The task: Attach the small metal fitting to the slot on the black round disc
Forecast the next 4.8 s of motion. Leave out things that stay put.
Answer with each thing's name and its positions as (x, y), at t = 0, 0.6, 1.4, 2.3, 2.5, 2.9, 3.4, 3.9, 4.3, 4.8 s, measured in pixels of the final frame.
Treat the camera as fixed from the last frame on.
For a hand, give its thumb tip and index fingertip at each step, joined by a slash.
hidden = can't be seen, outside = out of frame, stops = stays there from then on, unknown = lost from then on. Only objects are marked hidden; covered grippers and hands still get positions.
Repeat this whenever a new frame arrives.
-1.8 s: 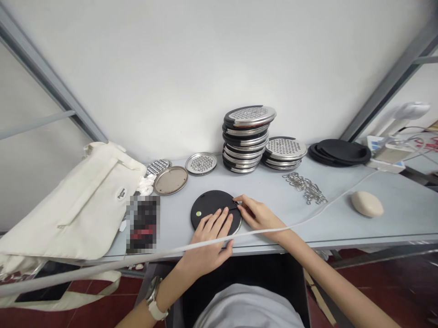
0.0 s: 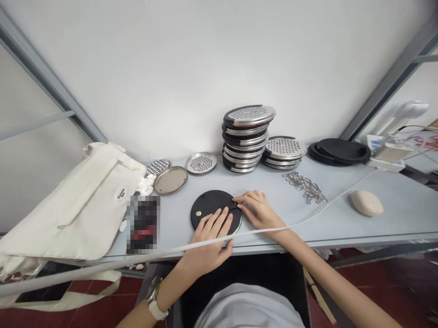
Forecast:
right hand: (241, 205)/(233, 203) (242, 204)/(233, 200) (243, 201)/(244, 205) (240, 202)/(235, 200) (241, 204)/(234, 201) (240, 207)/(234, 202) (239, 208)/(234, 203) (240, 208)/(238, 208) (240, 204)/(236, 201) (241, 206)/(234, 202)

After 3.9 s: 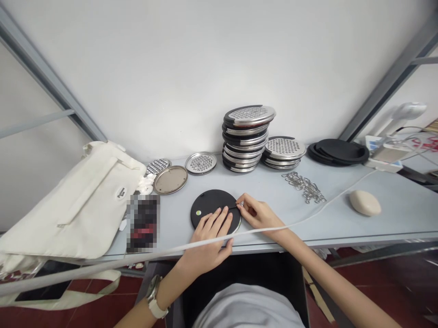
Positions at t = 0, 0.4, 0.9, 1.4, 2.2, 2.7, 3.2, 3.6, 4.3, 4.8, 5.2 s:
right hand: (240, 207)/(238, 208) (240, 204)/(235, 201) (241, 205)/(234, 202) (240, 206)/(234, 202) (240, 207)/(235, 203) (239, 206)/(236, 206) (241, 204)/(233, 199) (241, 204)/(234, 200) (240, 205)/(233, 202) (240, 205)/(234, 201) (239, 206)/(236, 204)

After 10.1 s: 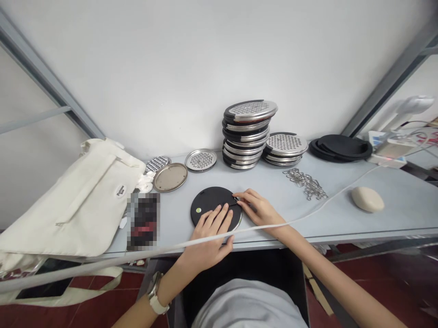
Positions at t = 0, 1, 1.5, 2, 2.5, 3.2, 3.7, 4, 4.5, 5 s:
right hand: (240, 201)/(231, 197) (241, 201)/(233, 197) (240, 203)/(233, 198) (240, 202)/(235, 199) (242, 200)/(235, 197) (241, 200)/(236, 201) (241, 200)/(237, 198) (240, 200)/(236, 198) (242, 200)/(236, 195) (244, 198)/(241, 192)

